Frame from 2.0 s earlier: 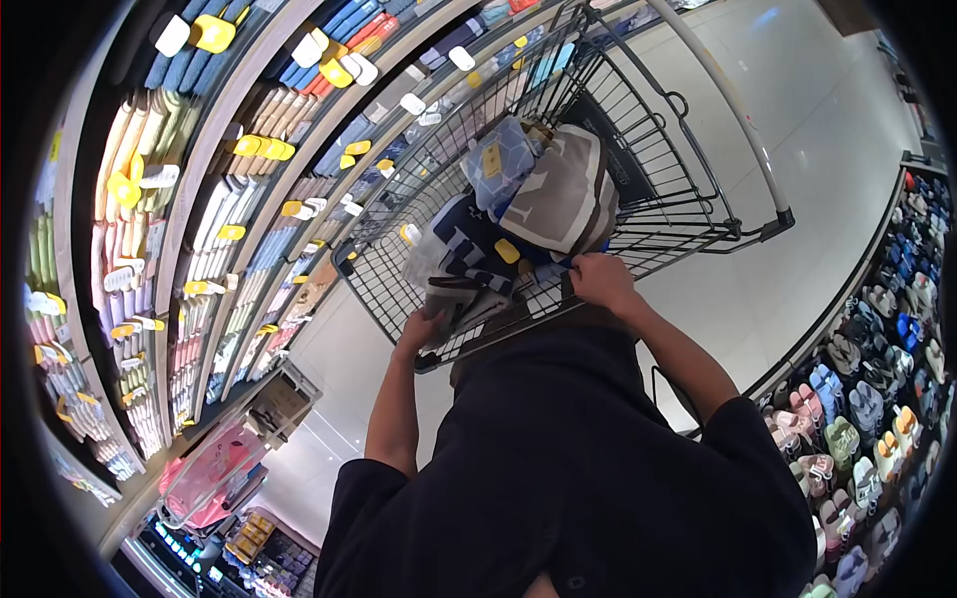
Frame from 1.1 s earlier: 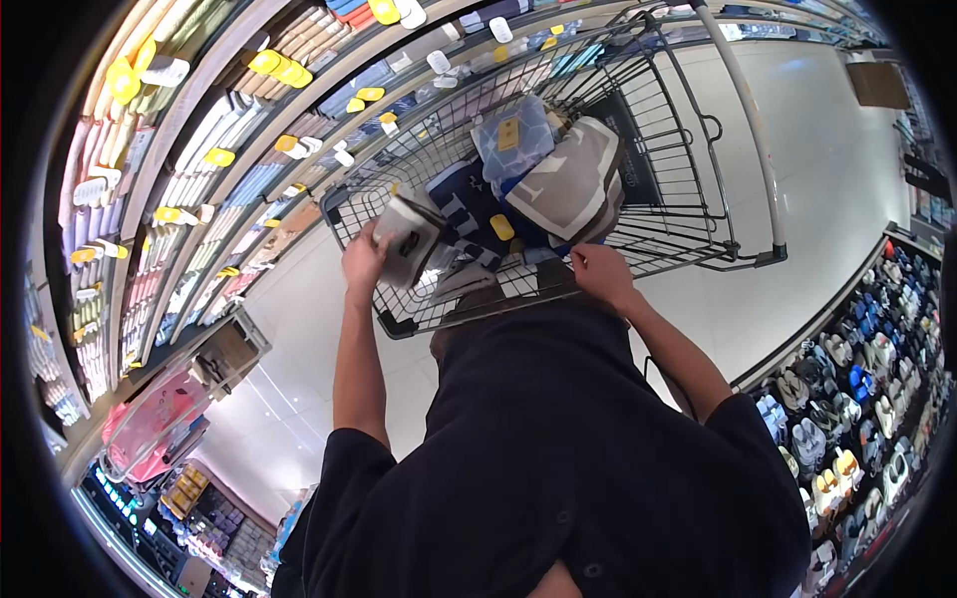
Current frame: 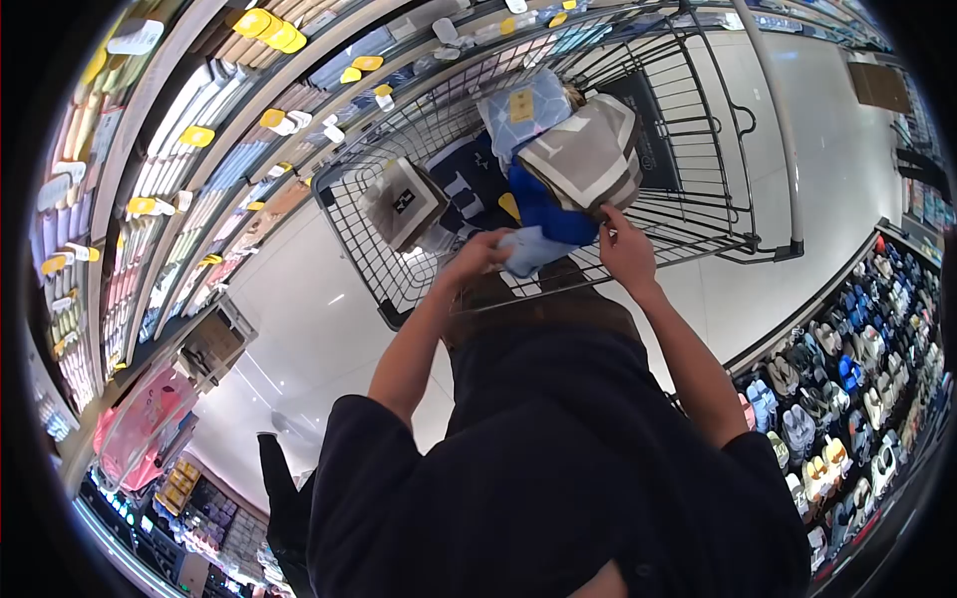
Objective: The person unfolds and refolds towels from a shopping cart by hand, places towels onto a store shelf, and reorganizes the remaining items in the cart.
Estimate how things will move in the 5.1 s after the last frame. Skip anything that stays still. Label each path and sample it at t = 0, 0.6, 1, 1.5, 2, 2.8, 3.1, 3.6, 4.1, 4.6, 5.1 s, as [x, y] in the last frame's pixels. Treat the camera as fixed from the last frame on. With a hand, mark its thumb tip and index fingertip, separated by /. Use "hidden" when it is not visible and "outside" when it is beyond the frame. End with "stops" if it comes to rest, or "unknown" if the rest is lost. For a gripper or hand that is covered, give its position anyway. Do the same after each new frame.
plain light blue towel: [529, 250] [396, 199] [419, 199] stops
taupe and white patterned towels: [586, 154] [583, 160] [578, 157] [491, 241] [515, 260] [546, 263] [518, 249] [513, 254] [538, 252] [537, 248] [512, 258]
blue geometric patterned towels: [523, 114] [523, 114] [523, 114] [523, 114] [560, 157] [549, 156] [553, 162] [553, 168] [540, 157] [532, 159] [525, 154]
royal blue towel: [544, 209] [544, 209] [544, 209] [544, 209] [544, 209] [544, 209] [544, 209] [544, 209] [544, 209] [544, 209] [548, 241]
left hand: [514, 248]/[522, 238] [416, 230]/[412, 232] [484, 231]/[475, 209] [451, 184]/[447, 167] [592, 184]/[588, 136] [599, 197]/[617, 174] [553, 197]/[575, 191] [538, 195]/[564, 188] [577, 203]/[588, 185] [567, 199]/[581, 187] [538, 207]/[560, 198]
right hand: [603, 228]/[604, 208] [602, 234]/[603, 220] [575, 175]/[618, 137] [519, 284]/[501, 268] [490, 276]/[478, 265] [493, 243]/[489, 221] [509, 261]/[503, 252] [502, 264]/[496, 255] [517, 261]/[507, 249] [519, 251]/[513, 240] [504, 262]/[494, 253]

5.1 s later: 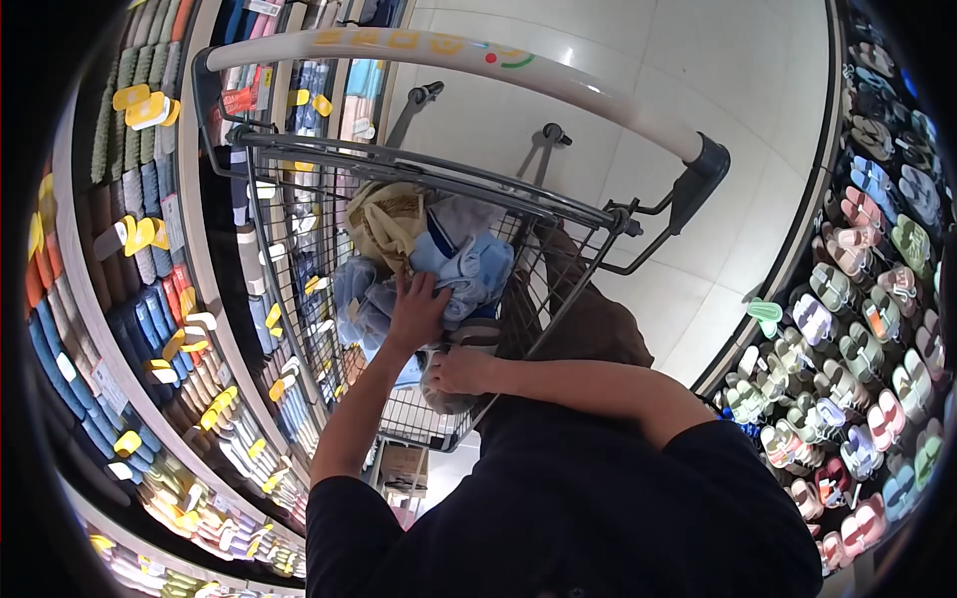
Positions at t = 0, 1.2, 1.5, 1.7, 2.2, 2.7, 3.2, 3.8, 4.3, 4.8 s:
brown towel with cream border: hidden [375, 397] [375, 397] [375, 397] [375, 397] [376, 386] [365, 401] [400, 352] [400, 352] [376, 365]
plain light blue towel: [404, 369] [376, 376] [373, 385] [373, 385] [373, 385] [370, 368] [349, 399] [434, 335] [444, 375] [410, 401]
taupe and white patterned towels: [458, 366] [347, 230] [380, 221] stops
blue geometric patterned towels: [381, 303] [389, 321] [408, 300] [395, 302] [434, 275] [441, 266] [450, 248] stops
royal blue towel: [483, 312] [345, 264] [375, 170] stops
light gray towel with yellow tag: hidden hidden hidden hidden hidden hidden hidden [399, 348] [406, 330] [359, 438]
left hand: [437, 315]/[445, 290] [378, 362]/[354, 356] [385, 309]/[344, 311] [384, 314]/[355, 307] [503, 309]/[497, 284] [402, 359]/[377, 350] [384, 395]/[364, 388] [410, 361]/[407, 355] [418, 338]/[420, 337] [374, 460]/[359, 460]
right hand: [450, 381]/[439, 379] [384, 264]/[351, 268] [430, 260]/[376, 244] [420, 272]/[375, 254] [440, 308]/[405, 315] [453, 303]/[411, 313] [421, 361]/[412, 341] [469, 301]/[457, 287] [463, 348]/[461, 326] [410, 394]/[416, 379]

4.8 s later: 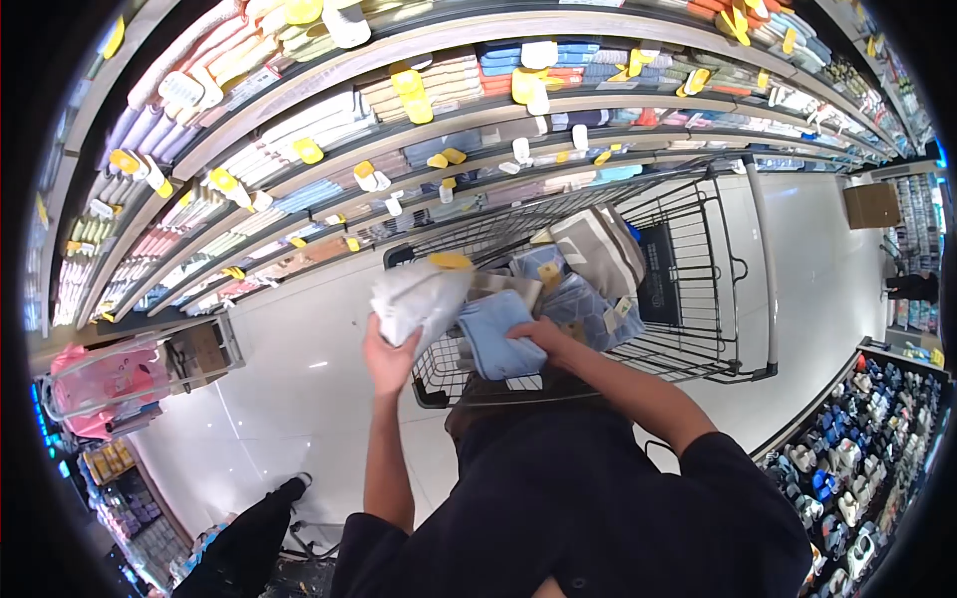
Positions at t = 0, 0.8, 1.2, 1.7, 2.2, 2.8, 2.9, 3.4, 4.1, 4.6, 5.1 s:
brown towel with cream border: [505, 287] [464, 302] hidden hidden hidden hidden hidden hidden hidden hidden hidden
plain light blue towel: [501, 335] [428, 293] stops
light gray towel with yellow tag: [419, 299] [355, 312] [443, 288] [485, 300] [489, 300] [486, 296] [486, 294] [534, 306] [593, 337] [600, 320] [580, 340]
light gray folded towel: [411, 317] [382, 344] [471, 324] hidden hidden hidden hidden hidden [558, 375] stops
left hand: [416, 330]/[394, 311] [324, 346]/[334, 321] [403, 298]/[420, 295] [500, 332]/[492, 308] [465, 296]/[455, 274] [461, 317]/[453, 298] [465, 309]/[454, 292] [511, 287]/[517, 261] [582, 341]/[563, 285] [572, 303]/[566, 312] [581, 318]/[591, 295]
right hand: [509, 332]/[509, 330] [492, 330]/[491, 319] [554, 351]/[551, 346] [566, 358]/[562, 354] [559, 352]/[558, 346] [533, 346]/[530, 338] [531, 348]/[528, 341] [528, 347]/[537, 301] [621, 300]/[587, 304] [642, 291]/[635, 307] [627, 312]/[616, 302]

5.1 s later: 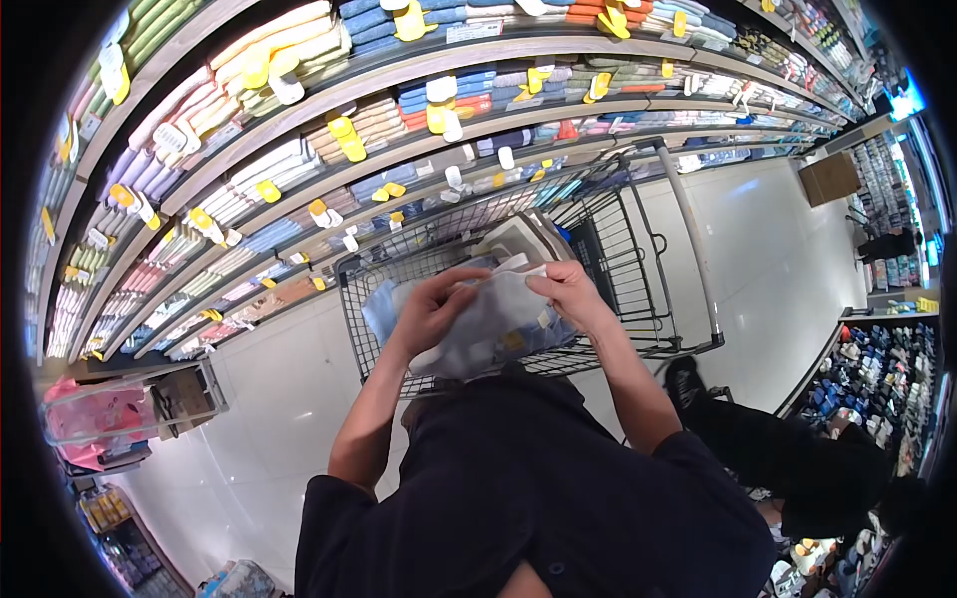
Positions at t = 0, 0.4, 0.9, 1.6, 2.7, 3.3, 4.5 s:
light gray towel with yellow tag: [487, 317] [522, 290] [535, 262] [566, 265] [392, 310] [428, 346] [475, 294]
left hand: [476, 291]/[485, 272] [464, 322]/[467, 299] [427, 303]/[428, 282] [459, 283]/[462, 281] [355, 215]/[363, 199] [457, 254]/[471, 220] [372, 298]/[369, 288]
right hand: [527, 287]/[517, 280] [566, 251]/[560, 244] [633, 217]/[629, 208] [652, 218]/[651, 213] [361, 436]/[345, 428] [457, 288]/[491, 220] [589, 264]/[601, 252]

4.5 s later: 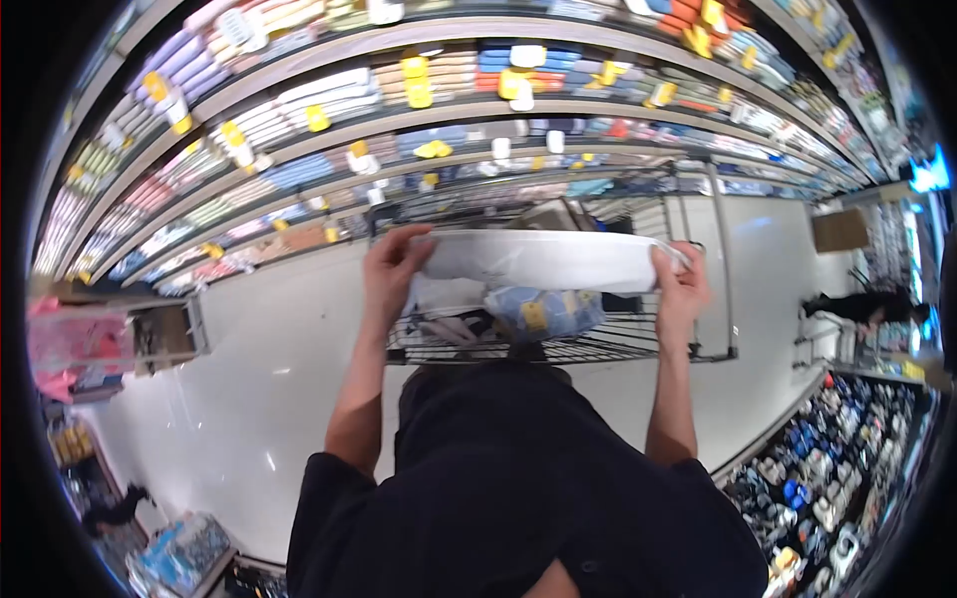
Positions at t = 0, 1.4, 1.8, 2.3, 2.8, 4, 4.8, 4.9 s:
light gray towel with yellow tag: [541, 260] [501, 284] [496, 287] [516, 292] [517, 287] stops
left hand: [429, 244]/[427, 232] [386, 265]/[384, 258] [383, 268]/[382, 260] [392, 270]/[391, 260] [396, 267]/[396, 249] [450, 283]/[452, 283] [473, 273]/[473, 267] [473, 275]/[474, 270]
right hand: [658, 252]/[668, 243] [610, 302]/[612, 297] [606, 304]/[607, 301] [616, 299]/[621, 297] [623, 305]/[629, 301] [600, 288]/[600, 286] [576, 267]/[578, 263] [576, 267]/[578, 264]

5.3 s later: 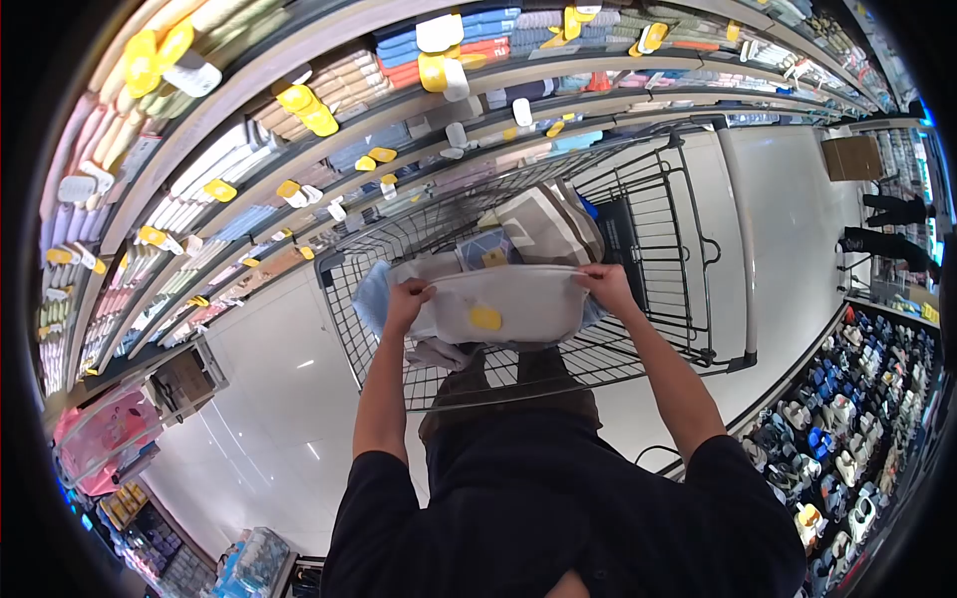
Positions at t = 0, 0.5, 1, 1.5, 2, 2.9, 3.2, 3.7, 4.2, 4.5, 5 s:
light gray towel with yellow tag: [502, 303] [502, 327] [475, 351] [431, 374] [393, 352] [431, 407] [424, 450] [396, 390] [410, 397] [411, 396] [386, 373]
left hand: [433, 291]/[430, 289] [391, 317]/[390, 298] [363, 310]/[356, 301] [373, 292]/[387, 284] [348, 299]/[362, 286] [371, 347]/[395, 332] [366, 460]/[398, 404] [323, 384]/[354, 353] [335, 373]/[375, 350] [339, 377]/[378, 354] [329, 364]/[387, 339]
right hand: [577, 279]/[579, 273] [615, 328]/[621, 317] [623, 367]/[636, 358] [368, 501]/[326, 478] [397, 488]/[385, 463] [344, 434]/[373, 403] [330, 422]/[369, 396] [436, 380]/[452, 314] [446, 392]/[435, 373] [434, 400]/[426, 369] [400, 433]/[371, 409]

